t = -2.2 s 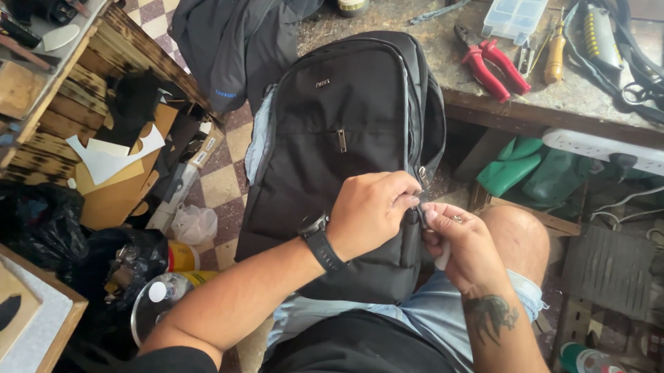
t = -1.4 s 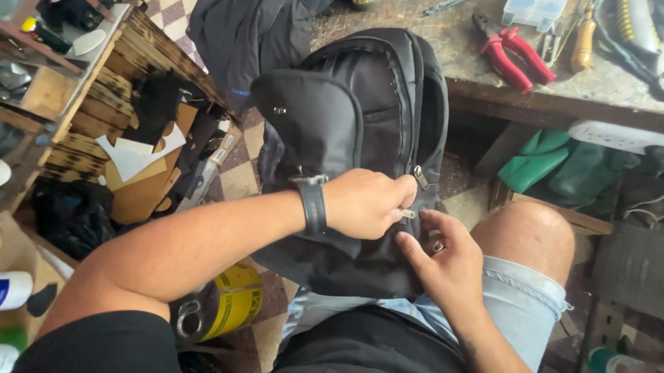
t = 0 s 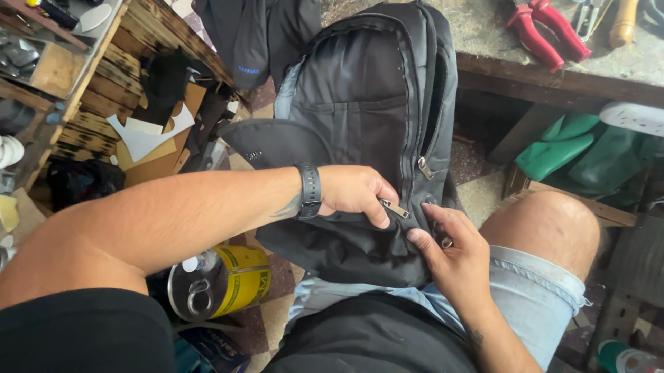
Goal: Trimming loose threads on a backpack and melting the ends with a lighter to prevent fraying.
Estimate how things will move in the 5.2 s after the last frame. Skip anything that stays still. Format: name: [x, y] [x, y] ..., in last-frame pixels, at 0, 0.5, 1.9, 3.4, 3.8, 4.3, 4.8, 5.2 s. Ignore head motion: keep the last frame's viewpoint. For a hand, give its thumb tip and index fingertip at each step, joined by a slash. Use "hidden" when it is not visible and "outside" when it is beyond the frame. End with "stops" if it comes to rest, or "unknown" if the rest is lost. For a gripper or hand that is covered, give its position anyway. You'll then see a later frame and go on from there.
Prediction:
black backpack: [358, 145] [358, 146] [343, 147] [355, 157] [361, 147] [354, 157] [352, 163] [357, 162]
left hand: [383, 227]/[400, 217] [383, 223]/[397, 211] [398, 227]/[386, 221] [393, 245]/[387, 256] [401, 251]/[394, 259] [397, 257]/[391, 257] [393, 244]/[391, 242] [399, 224]/[399, 231]
right hand: [409, 233]/[425, 206] [411, 230]/[424, 206] [411, 230]/[387, 195] [415, 233]/[411, 227] [429, 232]/[418, 226] [411, 235]/[409, 231] [420, 234]/[418, 239] [417, 234]/[416, 241]

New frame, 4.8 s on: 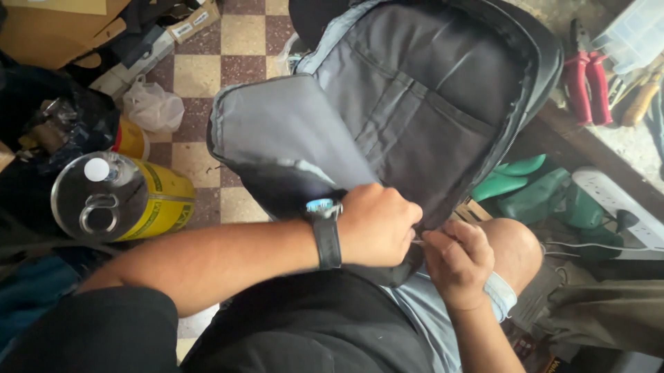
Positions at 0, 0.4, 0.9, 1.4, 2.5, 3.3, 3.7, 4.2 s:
left hand: [407, 233]/[401, 230] [418, 215]/[412, 220] [418, 211]/[411, 218] [419, 212]/[411, 221] [412, 212]/[411, 223] [422, 223]/[419, 233] [421, 219]/[416, 220] [417, 215]/[408, 222]
right hand: [432, 230]/[429, 234] [429, 230]/[427, 236] [448, 238]/[444, 232] [436, 219]/[434, 236] [424, 234]/[431, 223] [432, 225]/[434, 228] stops

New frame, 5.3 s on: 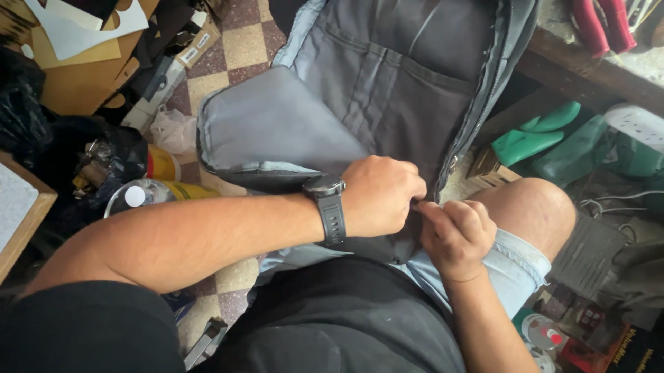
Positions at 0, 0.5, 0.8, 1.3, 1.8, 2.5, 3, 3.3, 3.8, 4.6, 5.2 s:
black backpack: [373, 116] [377, 113] [381, 107] [378, 93] [405, 101] [360, 124] [351, 153] [343, 152] [340, 121] [370, 95] [332, 88]
left hand: [405, 197]/[410, 206] [395, 203]/[414, 191] [395, 186]/[416, 183] [386, 181]/[414, 187] [563, 90]/[599, 22] [481, 203]/[508, 172] [490, 237]/[533, 175] [511, 243]/[519, 177] [459, 205]/[474, 161] [459, 162]/[470, 141] [463, 168]/[485, 169]
right hand: [431, 199]/[427, 207] [431, 194]/[436, 193] [404, 212]/[448, 190] [388, 229]/[433, 183] [606, 101]/[649, 46] [646, 123]/outside [638, 138]/[653, 113] [633, 140]/[644, 116] [647, 174]/[654, 125] outside outside

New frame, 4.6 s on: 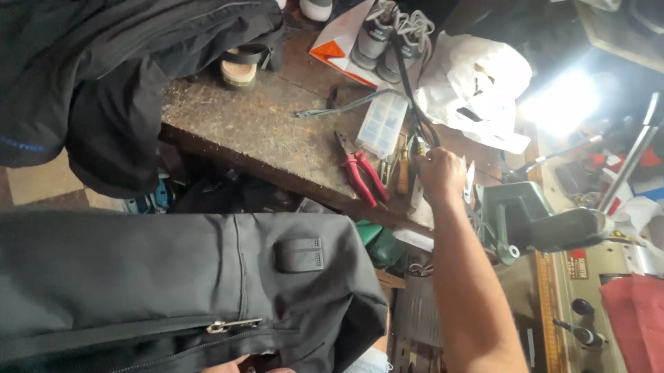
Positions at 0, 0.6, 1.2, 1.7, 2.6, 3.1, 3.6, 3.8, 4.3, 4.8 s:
black backpack: [192, 300] [134, 339] outside outside outside outside outside outside stops
gray and yellow utility knife: [421, 150] [435, 259] outside outside outside outside outside outside outside outside
left hand: [290, 357]/[300, 314] outside/[310, 367] outside outside outside outside outside outside outside outside
right hand: [429, 160]/[428, 166] [450, 184]/[448, 171] outside outside outside outside outside outside outside outside

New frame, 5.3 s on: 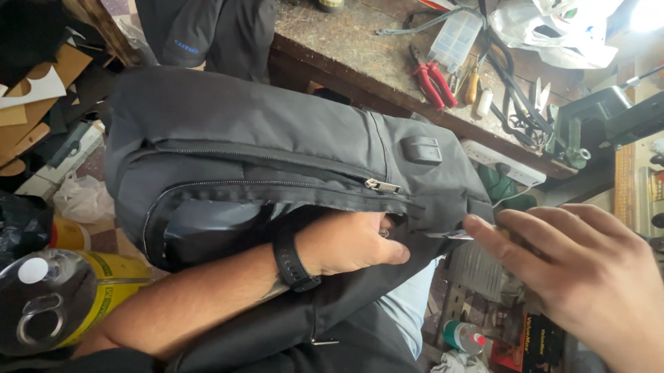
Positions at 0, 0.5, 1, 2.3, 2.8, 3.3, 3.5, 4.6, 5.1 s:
black backpack: [293, 197] [292, 198] [293, 199] [299, 203] [298, 204] [303, 205] [301, 207] [295, 211] [406, 210]
gray and yellow utility knife: [474, 236] [462, 233] [471, 233] [492, 232] [481, 225] [481, 226] [482, 227] [474, 227] [465, 227]
left hand: [405, 254]/[413, 242] [406, 255]/[422, 232] [404, 256]/[405, 253] [397, 229]/[395, 233] [389, 227]/[390, 228] [390, 230]/[399, 218] [389, 233]/[392, 221] [390, 235]/[389, 224] [375, 235]/[380, 215]
right hand: [532, 233]/[473, 220] [520, 229]/[461, 220] [533, 233]/[472, 221] [452, 230]/[466, 208] [445, 225]/[456, 204] [446, 225]/[455, 205] [446, 227]/[456, 206] [442, 225]/[460, 210] [455, 234]/[472, 213]

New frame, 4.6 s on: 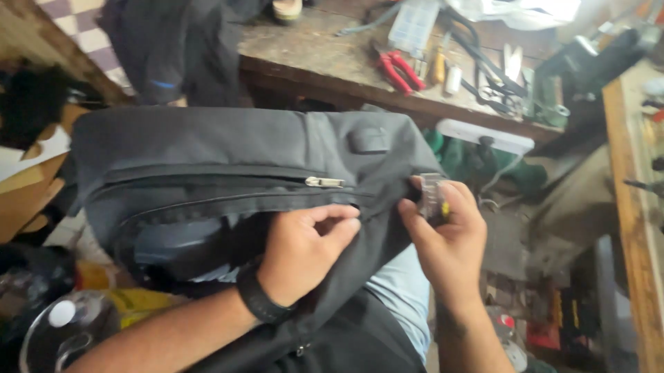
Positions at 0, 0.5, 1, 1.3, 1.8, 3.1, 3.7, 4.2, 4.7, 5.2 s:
black backpack: [259, 212] [363, 194] [352, 187] [334, 179] [274, 200] [278, 198] stops
gray and yellow utility knife: [434, 200] [420, 200] [407, 184] [405, 190] [418, 192] [415, 196] [424, 193] [426, 193] [423, 197] [425, 200]
left hand: [356, 222]/[355, 211] [343, 224]/[347, 204] [343, 208]/[353, 195] [346, 208]/[344, 199] [359, 210]/[361, 198] [356, 211]/[362, 212] [357, 209]/[361, 198] [367, 205]/[365, 199] [359, 207]/[357, 204] [362, 205]/[361, 206]
right hand: [403, 203]/[417, 186] [412, 209]/[424, 185] [396, 196]/[406, 172] [394, 202]/[403, 178] [386, 198]/[396, 182] [386, 199]/[396, 186] [389, 196]/[399, 185] [391, 195]/[402, 185] [389, 200]/[399, 187] [390, 202]/[399, 189]

